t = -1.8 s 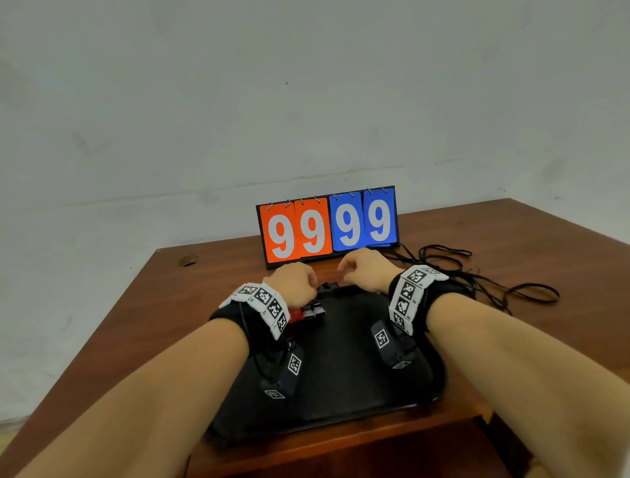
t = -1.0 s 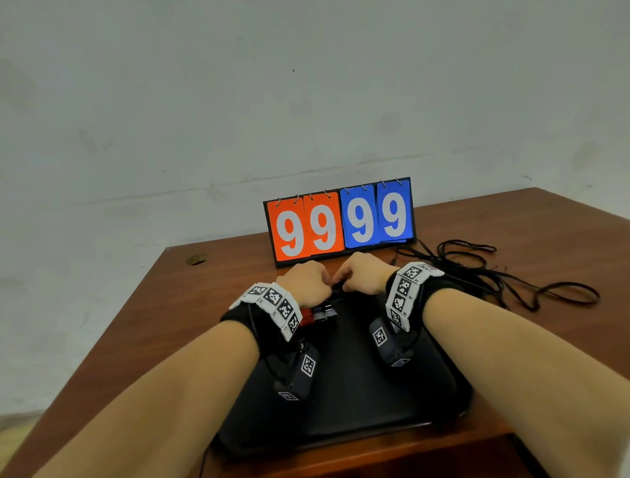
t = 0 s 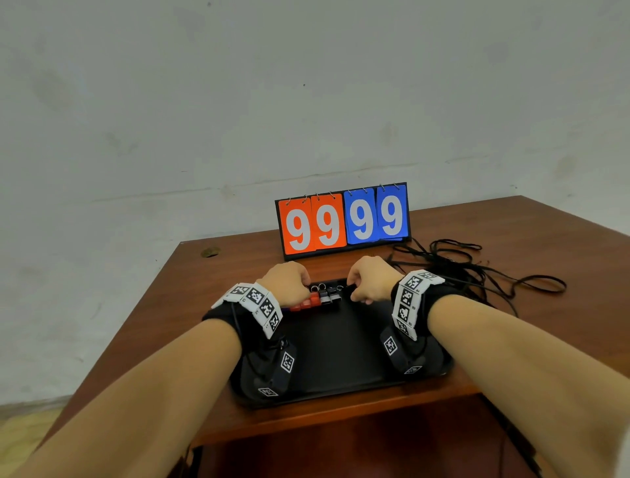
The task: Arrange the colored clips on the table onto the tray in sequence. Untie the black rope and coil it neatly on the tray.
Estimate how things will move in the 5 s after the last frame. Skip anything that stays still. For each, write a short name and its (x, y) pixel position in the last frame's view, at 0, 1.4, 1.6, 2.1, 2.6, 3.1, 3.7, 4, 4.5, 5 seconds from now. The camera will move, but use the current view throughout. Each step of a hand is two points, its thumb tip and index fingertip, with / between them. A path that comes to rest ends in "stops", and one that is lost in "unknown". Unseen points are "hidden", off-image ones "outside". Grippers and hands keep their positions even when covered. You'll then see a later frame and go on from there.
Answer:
black flat rope: hidden hidden hidden hidden hidden hidden (501, 268) (540, 235) (557, 223) (541, 256)
left hand: (306, 290)/(310, 281) (289, 310)/(297, 293) (295, 305)/(296, 290) (363, 286)/(365, 273) (474, 296)/(472, 290) (460, 291)/(459, 285) (472, 281)/(476, 274) (530, 255)/(518, 218) (509, 271)/(520, 278) (476, 258)/(475, 264)
right hand: (353, 297)/(351, 286) (340, 305)/(332, 286) (340, 303)/(334, 281) (403, 289)/(397, 272) (540, 298)/(527, 282) (497, 294)/(493, 293) (529, 260)/(527, 257) (558, 218)/(560, 214) (596, 188)/(594, 182) (577, 245)/(574, 233)

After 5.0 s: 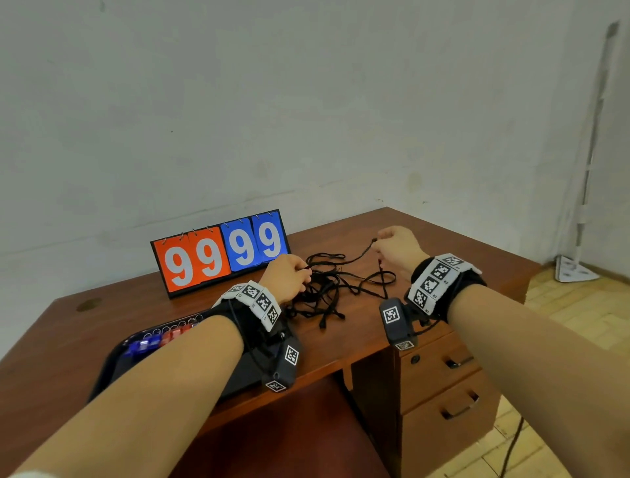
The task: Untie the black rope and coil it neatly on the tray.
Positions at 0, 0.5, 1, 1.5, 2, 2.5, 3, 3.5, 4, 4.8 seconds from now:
black flat rope: (354, 258) (318, 270) (291, 254) (305, 243) (320, 240) (293, 255) (176, 288) (91, 355) (140, 373) (150, 388)
left hand: (308, 267)/(310, 273) (310, 263)/(320, 258) (284, 249)/(288, 247) (288, 263)/(292, 261) (313, 248)/(307, 232) (293, 246)/(297, 246) (166, 276)/(168, 275) (53, 348)/(56, 351) (79, 380)/(84, 383) (89, 390)/(94, 392)
right hand: (375, 246)/(377, 236) (316, 278)/(306, 255) (310, 252)/(303, 256) (328, 238)/(321, 243) (336, 238)/(331, 243) (309, 252)/(303, 251) (276, 259)/(273, 259) (252, 290)/(247, 292) (286, 309)/(280, 310) (283, 324)/(281, 326)

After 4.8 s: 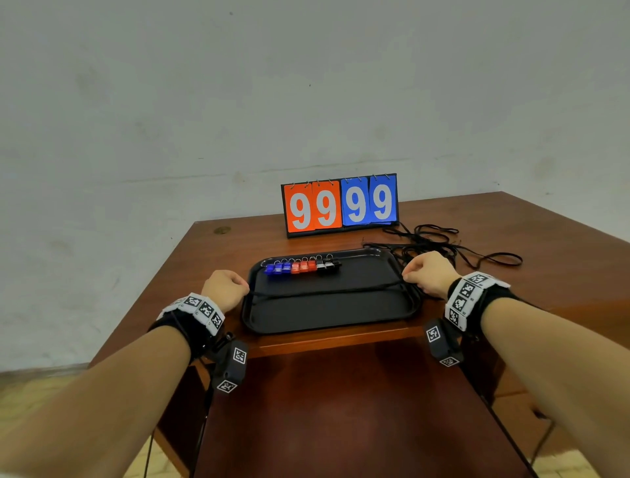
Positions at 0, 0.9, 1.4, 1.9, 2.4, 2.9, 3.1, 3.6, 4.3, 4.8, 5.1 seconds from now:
black flat rope: (327, 292) (329, 295) (352, 274) stops
black flat rope: hidden hidden hidden hidden hidden hidden (451, 242) (475, 222) (468, 229) (460, 210) (456, 209)
left hand: (244, 290)/(248, 292) (245, 295)/(248, 296) (312, 260)/(317, 259) (419, 258)/(423, 259) (443, 257)/(450, 257) (438, 247)/(444, 248) (436, 247)/(443, 247) (462, 228)/(464, 225) (467, 217)/(472, 214) (427, 203)/(434, 201) (406, 202)/(410, 199)
right hand: (405, 277)/(404, 278) (407, 281)/(402, 280) (456, 259)/(446, 264) (508, 266)/(495, 265) (478, 262)/(467, 255) (466, 253)/(452, 251) (472, 246)/(456, 244) (496, 206)/(484, 196) (469, 213)/(460, 211) (489, 218)/(479, 216) (505, 215)/(497, 214)

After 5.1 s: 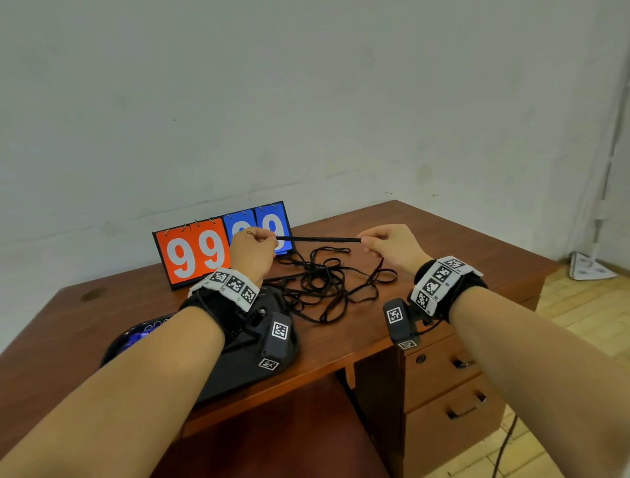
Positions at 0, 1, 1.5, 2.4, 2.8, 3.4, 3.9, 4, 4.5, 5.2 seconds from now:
black flat rope: (319, 239) (172, 298) (126, 353) (142, 380) (141, 383) (124, 398) (143, 371) stops
left hand: (270, 239)/(274, 235) (102, 293)/(107, 293) (61, 359)/(67, 361) (77, 381)/(85, 382) (72, 387)/(85, 389) (74, 367)/(68, 346) (197, 316)/(201, 300) (229, 310)/(232, 298) (321, 298)/(325, 291) (326, 300)/(337, 298)
right hand: (366, 238)/(359, 237) (320, 254)/(315, 256) (291, 288)/(286, 289) (285, 315)/(280, 320) (285, 319)/(282, 324) (290, 307)/(286, 313) (342, 288)/(336, 290) (356, 285)/(349, 286) (383, 281)/(377, 278) (342, 294)/(345, 294)

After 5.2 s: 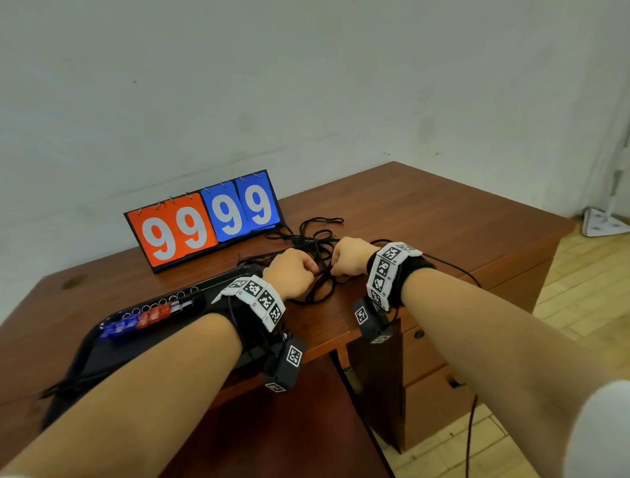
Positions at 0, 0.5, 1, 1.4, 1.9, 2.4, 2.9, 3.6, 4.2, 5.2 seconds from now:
black flat rope: (335, 279) (348, 277) (348, 281) (358, 236) (362, 221) (344, 245) (274, 221) (134, 259) (112, 329) (158, 345)
left hand: (313, 278)/(324, 276) (310, 272)/(318, 271) (315, 277)/(321, 278) (307, 250)/(316, 244) (333, 225)/(329, 219) (327, 224)/(329, 221) (259, 214)/(261, 216) (67, 266)/(70, 261) (2, 366)/(3, 368) (55, 374)/(60, 373)
right hand: (332, 271)/(336, 270) (353, 251)/(349, 255) (356, 244)/(357, 252) (350, 205)/(342, 202) (349, 205)/(339, 204) (340, 216)/(330, 205) (293, 218)/(286, 217) (237, 232)/(234, 233) (249, 276)/(244, 282) (265, 295)/(259, 298)

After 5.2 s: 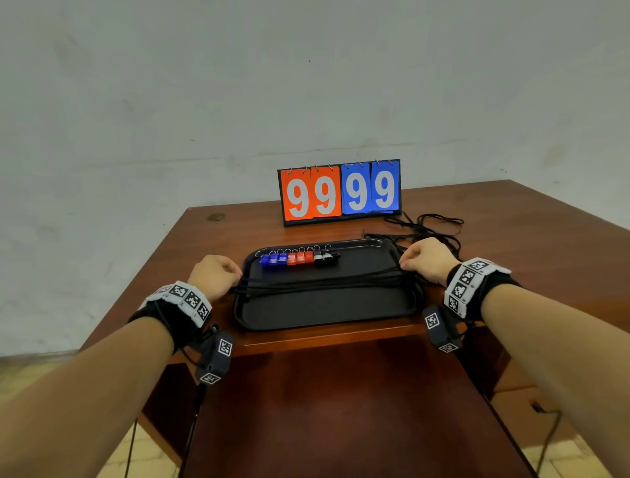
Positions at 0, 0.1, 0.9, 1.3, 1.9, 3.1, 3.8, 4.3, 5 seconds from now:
black flat rope: (323, 279) (323, 280) (324, 286) (326, 288) (370, 277) (370, 277) (370, 277) hidden hidden
black flat rope: (421, 229) (421, 229) (421, 229) (421, 229) (421, 229) (406, 245) (430, 240) (442, 241) (448, 238)
left hand: (236, 278)/(242, 278) (236, 277)/(243, 280) (232, 283)/(244, 289) (238, 287)/(245, 294) (325, 250)/(331, 255) (364, 221)/(374, 223) (394, 214)/(390, 199) (418, 223)/(418, 221) (422, 200)/(426, 197)
right hand: (403, 266)/(401, 266) (403, 266)/(400, 266) (410, 276)/(405, 277) (411, 272)/(406, 273) (438, 251)/(431, 249) (405, 242)/(409, 247) (420, 221)/(416, 215) (444, 226)/(439, 218) (425, 212)/(416, 202)

